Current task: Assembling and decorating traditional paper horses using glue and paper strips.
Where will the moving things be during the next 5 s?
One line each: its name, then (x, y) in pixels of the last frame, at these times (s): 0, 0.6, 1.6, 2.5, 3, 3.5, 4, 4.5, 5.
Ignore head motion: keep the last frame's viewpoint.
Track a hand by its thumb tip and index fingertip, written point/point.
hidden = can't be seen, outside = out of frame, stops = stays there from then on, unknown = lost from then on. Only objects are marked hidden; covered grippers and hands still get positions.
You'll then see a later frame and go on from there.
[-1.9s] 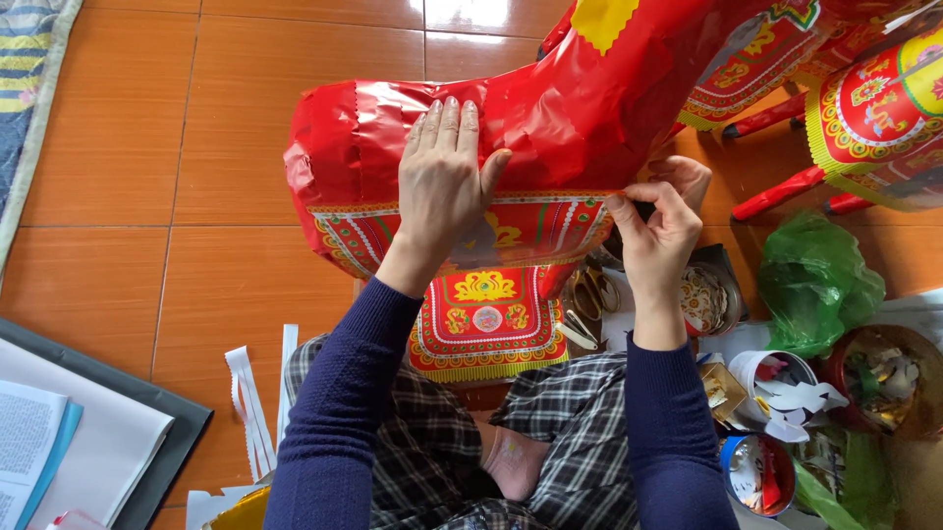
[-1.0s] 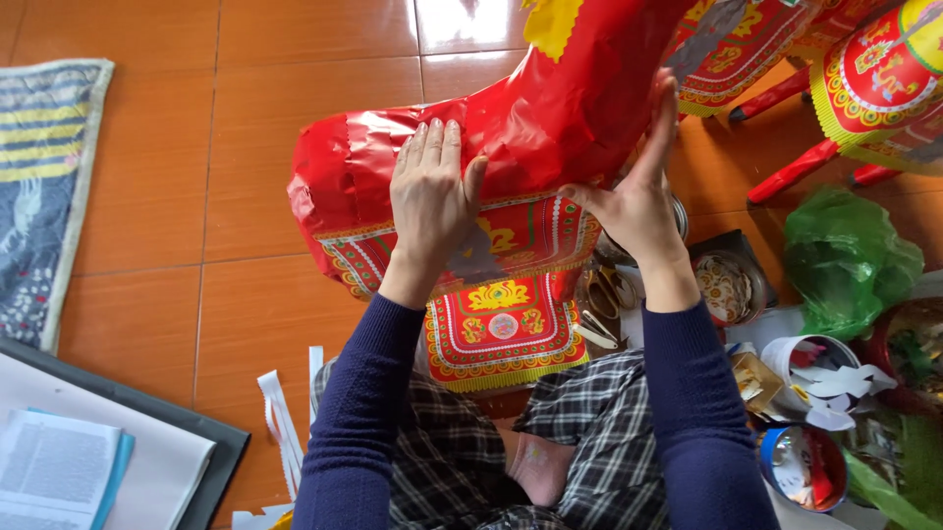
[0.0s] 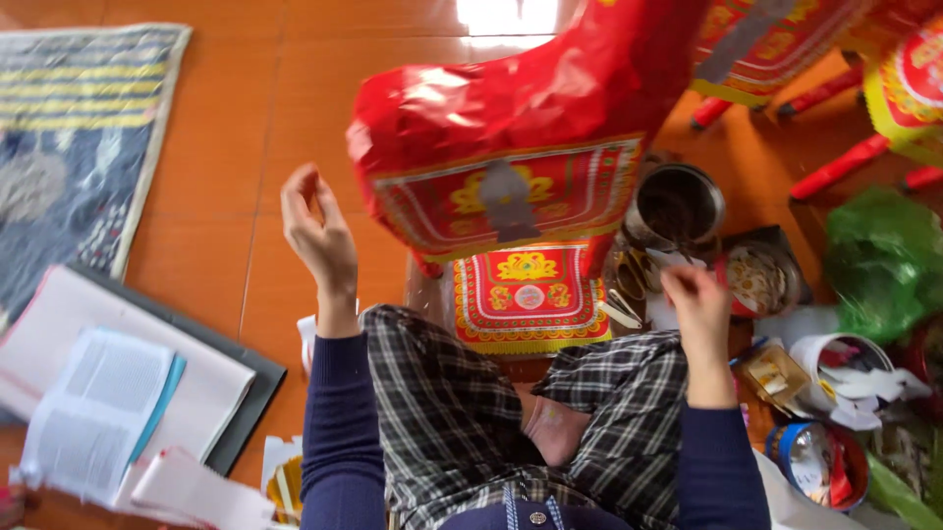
red and white paper strip: (306, 342) (306, 342) (306, 342) (312, 347) (299, 383) (267, 376) (425, 342) (451, 343) (467, 348)
thin glue applicator stick: hidden hidden hidden hidden hidden (665, 237) (654, 257) (625, 375) (522, 369)
left hand: (326, 186)/(317, 164) (376, 180)/(341, 151) (373, 173)/(344, 147) (300, 332)/(285, 335) (286, 345)/(279, 345) (270, 366)/(267, 352) (429, 329)/(433, 312) (448, 325)/(456, 307) (465, 344)/(466, 312)
right hand: (662, 273)/(665, 273) (494, 228)/(474, 200) (533, 200)/(522, 180) (407, 433)/(392, 434) (632, 285)/(626, 284) (683, 252)/(679, 244) (670, 289)/(661, 269) (631, 351)/(613, 345) (574, 392)/(558, 371)

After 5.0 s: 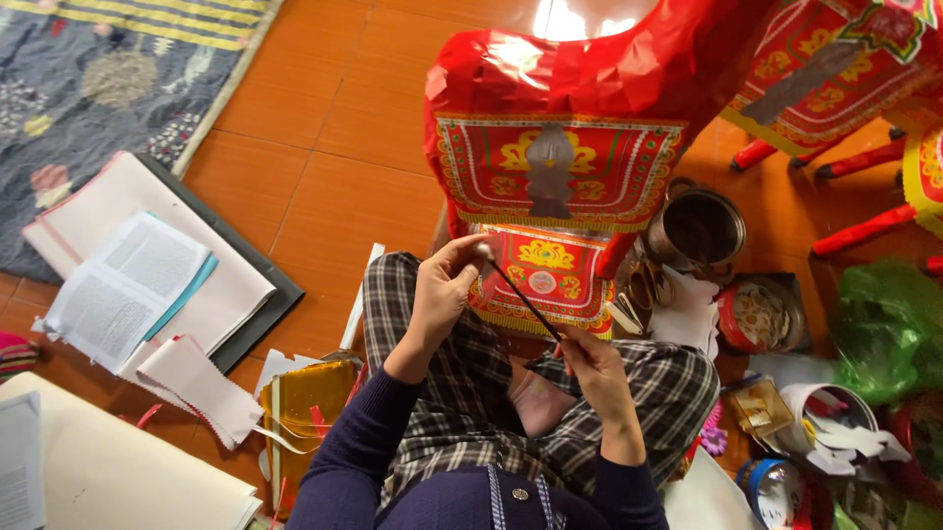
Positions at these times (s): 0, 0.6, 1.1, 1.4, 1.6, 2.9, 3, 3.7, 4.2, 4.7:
red paper horse: (575, 121) (575, 121) (575, 121) (581, 138) (584, 134) (619, 128) (617, 126) (613, 119) (605, 139) (606, 151)
red and white paper strip: (480, 272) (459, 271) (454, 263) (437, 250) (436, 252) (393, 131) (387, 129) hidden hidden hidden
thin glue applicator stick: (525, 300) (701, 246) (706, 231) stops
left hand: (480, 265)/(488, 236) (443, 257)/(448, 236) (450, 258)/(454, 245) (441, 251)/(446, 236) (440, 253)/(445, 239) (527, 132)/(526, 104) (529, 141)/(524, 101) (513, 147)/(520, 107) (486, 292)/(480, 239) (489, 290)/(477, 261)
right hand: (564, 344)/(554, 321) (691, 298)/(694, 288) (520, 269)/(515, 259) (428, 213)/(446, 204) (434, 210)/(449, 199) (502, 306)/(506, 298) (500, 305)/(505, 296) (488, 303)/(492, 290) (472, 281)/(476, 281) (618, 247)/(649, 225)

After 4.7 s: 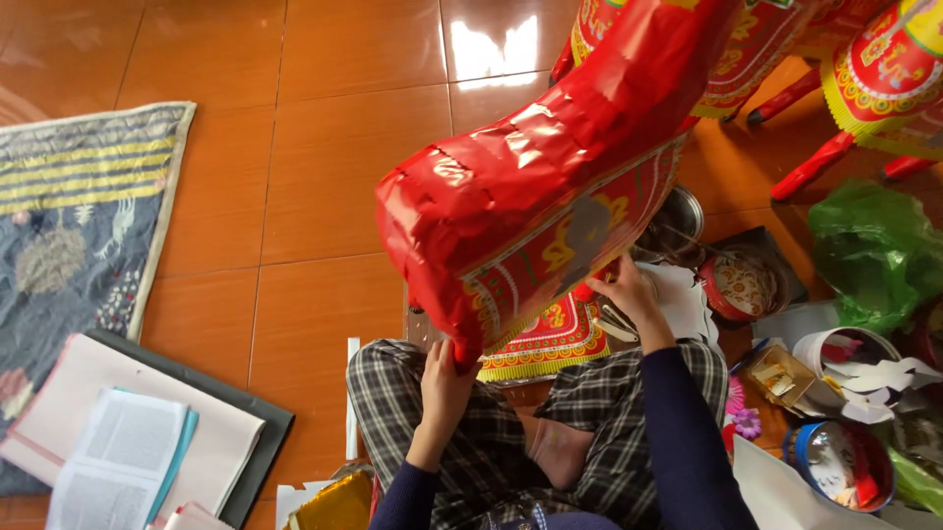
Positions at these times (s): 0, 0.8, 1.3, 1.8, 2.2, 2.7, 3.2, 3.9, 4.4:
red paper horse: (545, 199) (494, 192) (503, 189) stops
long white paper strip: (352, 397) (352, 397) (342, 434) (347, 377) (350, 352) (345, 392) (304, 436) (469, 440) (722, 334)
small cream stapler: (616, 324) (616, 324) (609, 326) (611, 329) (622, 322) (636, 321) (637, 316) (536, 305) (624, 331)
left hand: (480, 369)/(458, 344) (438, 295)/(411, 270) (352, 340)/(342, 345) (346, 349)/(338, 344) (368, 340)/(351, 342) (341, 345)/(337, 341) (293, 372)/(285, 373) (505, 357)/(510, 349) (645, 280)/(643, 223)
right hand: (592, 282)/(614, 249) (572, 292)/(598, 267) (578, 344)/(587, 325) (574, 350)/(579, 329) (576, 356)/(580, 336) (559, 361)/(560, 346) (564, 366)/(561, 349) (527, 374)/(518, 344) (680, 243)/(678, 236)

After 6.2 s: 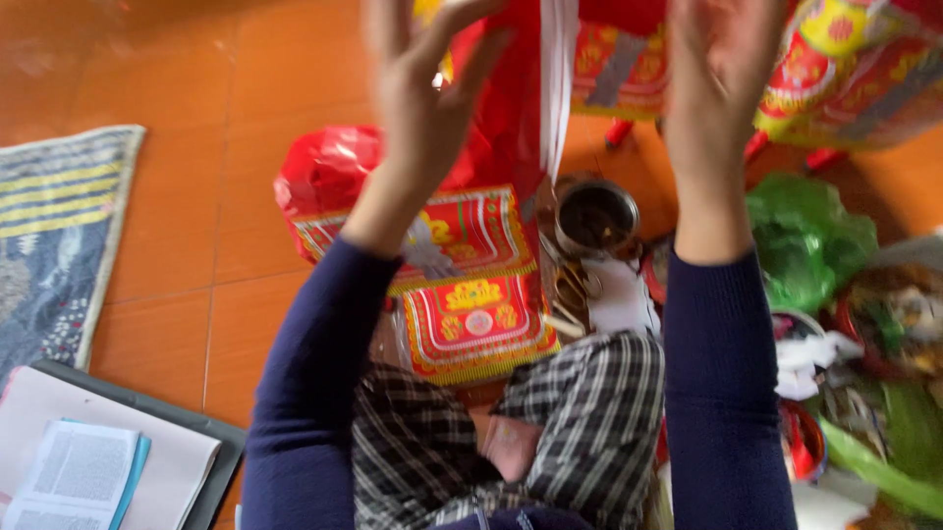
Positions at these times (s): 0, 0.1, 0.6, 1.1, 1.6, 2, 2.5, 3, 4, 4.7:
small paper ornament cutout: hidden hidden hidden hidden hidden hidden hidden (766, 424) (740, 364) (649, 286)
large white scalloped paper sheet: hidden hidden outside outside (789, 522) (764, 513) stops
left hand: (495, 39)/(485, 9) (426, 120)/(428, 110) (421, 344)/(426, 345) (407, 342)/(412, 339) (412, 343)/(417, 341) (405, 339)/(411, 338) (409, 333)/(415, 331) (411, 333)/(416, 331) (408, 330)/(414, 327) (404, 322)/(414, 319)
right hand: (707, 45)/outside (717, 124)/(730, 104) (741, 415)/(737, 426) (714, 422)/(710, 429) (686, 441)/(684, 439) (660, 405)/(664, 399) (706, 521)/(671, 523) (769, 439)/(769, 432) (750, 381)/(752, 377) (565, 221)/(561, 216)

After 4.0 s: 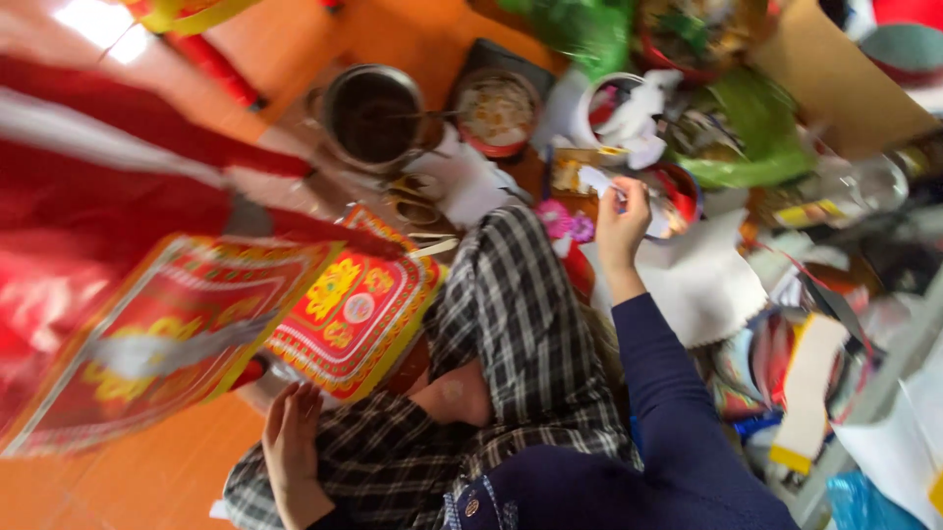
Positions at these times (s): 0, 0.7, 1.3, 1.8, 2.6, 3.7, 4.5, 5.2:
small paper ornament cutout: (597, 181) (471, 177) (335, 172) (301, 346) outside hidden hidden hidden
left hand: (290, 398)/(295, 386) (281, 391)/(290, 376) (300, 392)/(302, 378) (347, 363)/(309, 356) outside unknown
right hand: (613, 191)/(612, 186) (352, 152)/(345, 147) (353, 172)/(335, 158) (320, 372)/(288, 336) unknown

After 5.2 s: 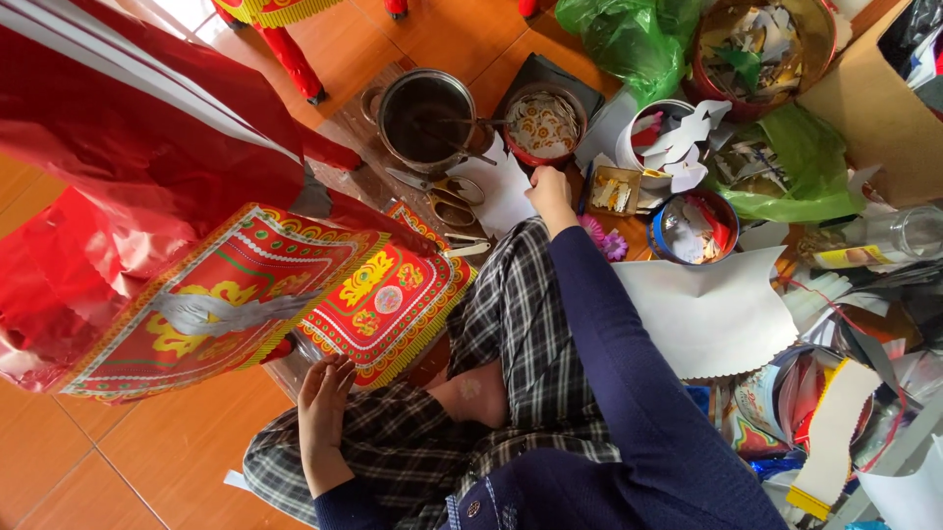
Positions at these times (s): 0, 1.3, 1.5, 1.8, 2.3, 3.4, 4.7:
thin glue applicator stick: (469, 122) (469, 122) (459, 126) (424, 190) (432, 168) (387, 308) (386, 348)
large white-backed decorative cutout: (501, 188) (376, 381) (400, 359) (395, 336) (386, 319) (389, 310) (381, 306)
left hand: (330, 367)/(337, 357) (399, 366)/(393, 342) (393, 355)/(390, 350) (387, 351)/(387, 343) (379, 337)/(379, 327) (393, 331)/(395, 326) (390, 338)/(393, 337)
right hand: (528, 192)/(531, 187) (435, 214)/(436, 208) (458, 168)/(445, 148) (435, 210)/(434, 190) (445, 210)/(439, 205) (423, 349)/(399, 330) (418, 363)/(402, 360)

